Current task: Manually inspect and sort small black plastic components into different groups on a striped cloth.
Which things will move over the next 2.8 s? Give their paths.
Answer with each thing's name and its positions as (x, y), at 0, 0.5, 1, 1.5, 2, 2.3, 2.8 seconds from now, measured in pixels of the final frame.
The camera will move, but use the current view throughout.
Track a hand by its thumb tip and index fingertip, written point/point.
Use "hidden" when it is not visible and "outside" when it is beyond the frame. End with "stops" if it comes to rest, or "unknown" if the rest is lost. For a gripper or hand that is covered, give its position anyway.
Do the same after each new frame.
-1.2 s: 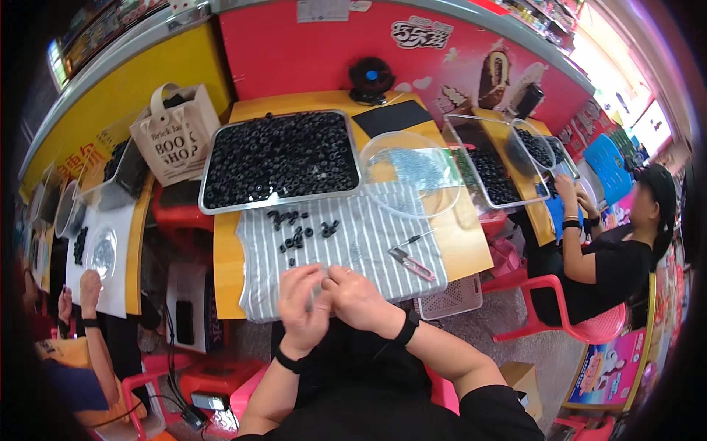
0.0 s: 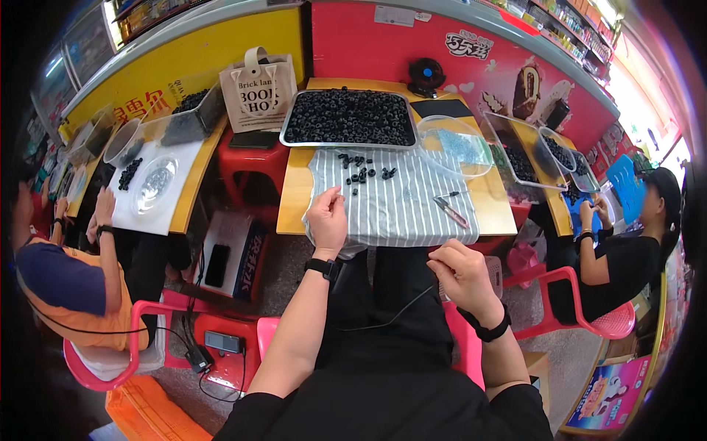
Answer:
small black plastic ring: (348, 182) (348, 182) (348, 182) (351, 186) (361, 195) (368, 203) (373, 212)
left hand: (336, 199)/(338, 189) (341, 203)/(339, 193) (352, 191)/(351, 181) (351, 197)/(347, 191) (355, 205)/(355, 200) (361, 211)/(367, 202) (365, 222)/(372, 215)
right hand: (433, 262)/(435, 258) (421, 267)/(424, 261) (436, 256)/(438, 251) (415, 216)/(416, 213) (405, 210)/(404, 206) (397, 206)/(396, 203) (380, 222)/(379, 218)

